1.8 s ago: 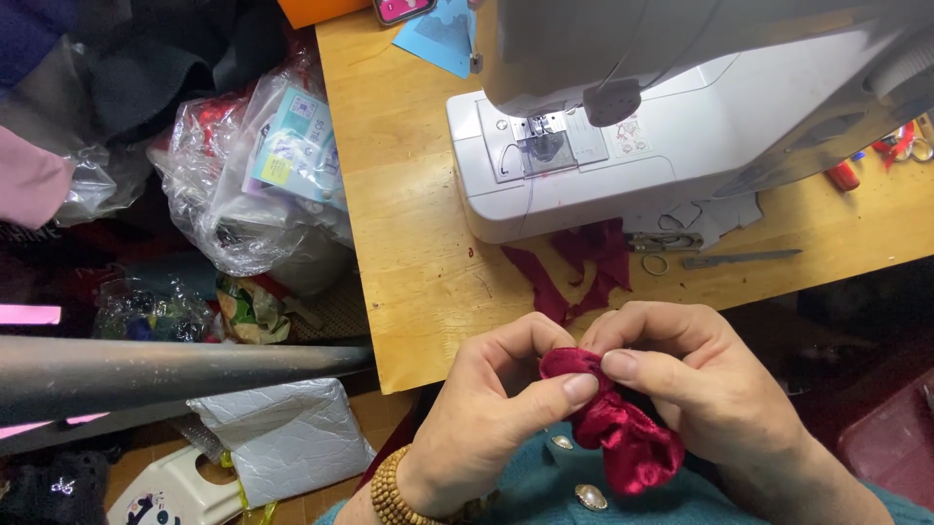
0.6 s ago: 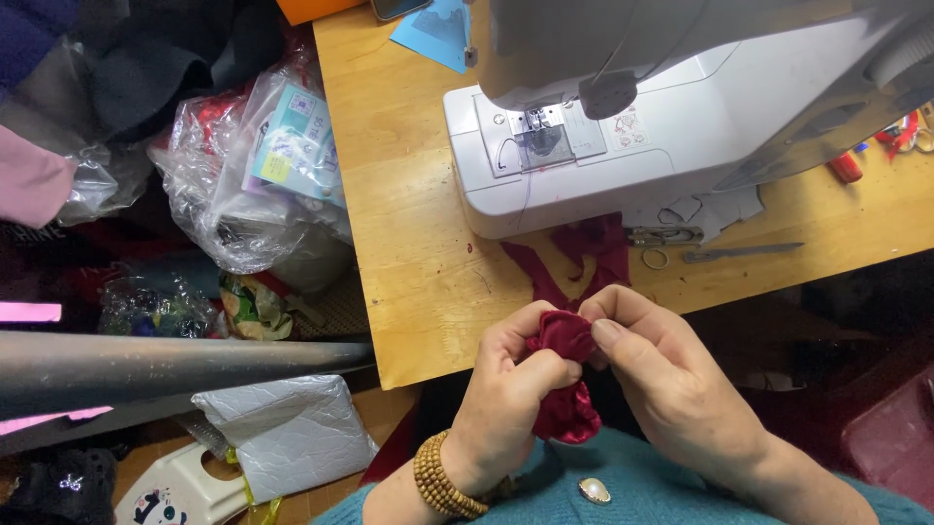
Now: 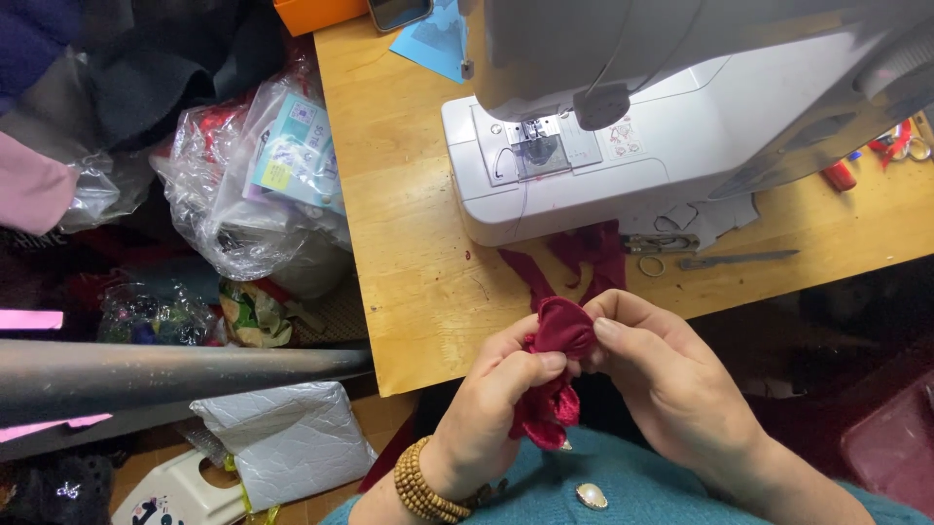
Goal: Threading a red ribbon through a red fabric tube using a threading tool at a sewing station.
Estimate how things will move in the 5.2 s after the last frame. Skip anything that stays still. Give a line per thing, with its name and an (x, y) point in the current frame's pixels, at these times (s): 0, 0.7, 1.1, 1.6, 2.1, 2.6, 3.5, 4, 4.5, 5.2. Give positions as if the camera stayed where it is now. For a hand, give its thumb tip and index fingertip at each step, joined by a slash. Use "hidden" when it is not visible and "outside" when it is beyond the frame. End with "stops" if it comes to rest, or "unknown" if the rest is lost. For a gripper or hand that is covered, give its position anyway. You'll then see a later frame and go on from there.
red satin fabric tube: (555, 376) (563, 378) (566, 387) (552, 362) (532, 282) (572, 277) (574, 301) (617, 366) (535, 321) (483, 215)
left hand: (561, 360)/(574, 360) (550, 331)/(547, 341) (536, 328)/(555, 339) (540, 310)/(532, 319) (513, 219)/(509, 220) (561, 265)/(557, 240) (556, 306)/(561, 295) (553, 299)/(537, 297) (503, 244)/(487, 222) (480, 148)/(477, 127)
right hand: (602, 323)/(589, 343) (589, 342)/(595, 356) (586, 349)/(603, 359) (563, 334)/(577, 307) (559, 247)/(550, 241) (590, 304)/(589, 292) (579, 304)/(587, 293) (582, 302)/(589, 307) (559, 280)/(544, 259) (517, 167)/(502, 170)

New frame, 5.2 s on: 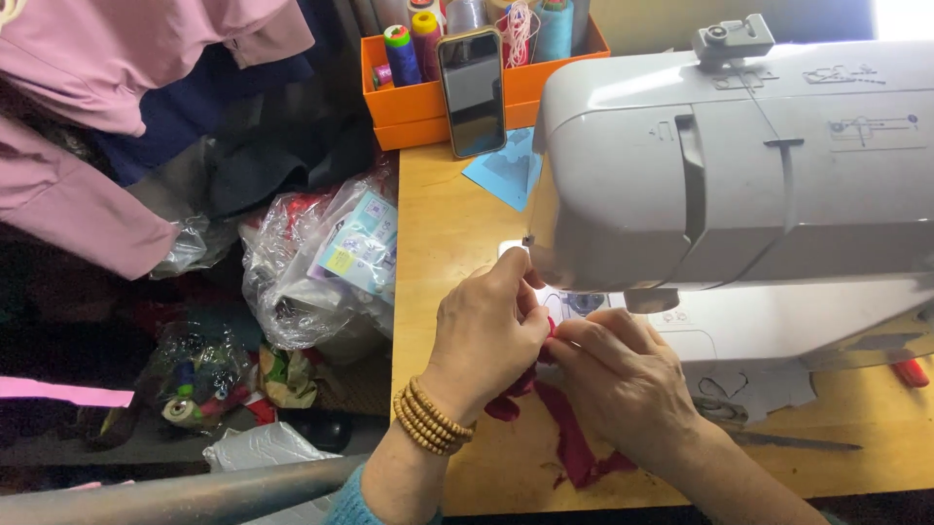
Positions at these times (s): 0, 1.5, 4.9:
red satin fabric tube: (521, 379) (535, 289) (537, 286)
left hand: (527, 309)/(527, 292) (532, 302)/(549, 300) (545, 299)/(569, 309)
right hand: (560, 344)/(545, 343) (591, 316)/(578, 307) (815, 395)/(809, 370)

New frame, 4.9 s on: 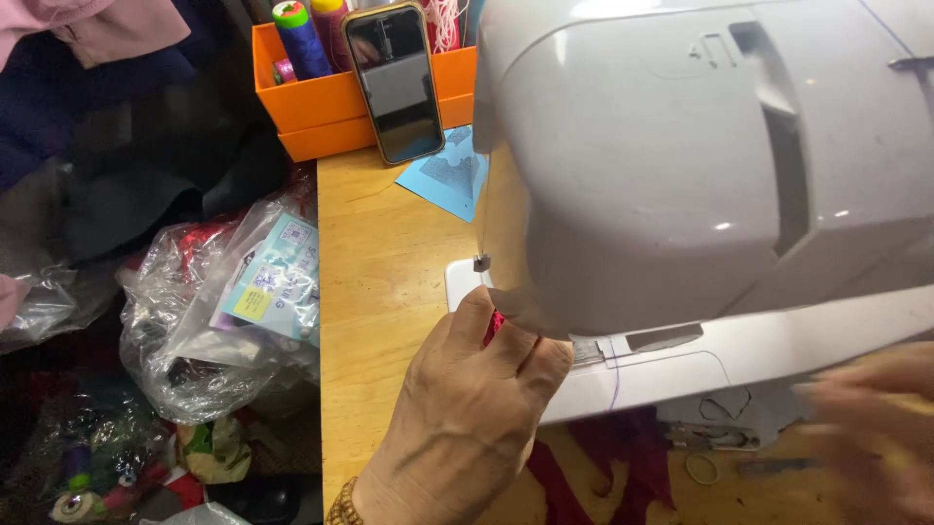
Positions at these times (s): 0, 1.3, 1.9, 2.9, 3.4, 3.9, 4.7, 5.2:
red satin fabric tube: (496, 324) (517, 341) (498, 329) (502, 340) (495, 325) (508, 334) (531, 341) (539, 349)
left hand: (508, 341)/(543, 351) (548, 342)/(586, 339) (546, 359)/(594, 344) (562, 388)/(564, 360) (549, 364)/(549, 352) (520, 378)/(549, 356) (525, 377)/(548, 350) (532, 372)/(551, 376)
right hand: (841, 413)/(826, 382) (633, 386)/(626, 400) (677, 394)/(657, 429) (686, 415)/(682, 446) unknown

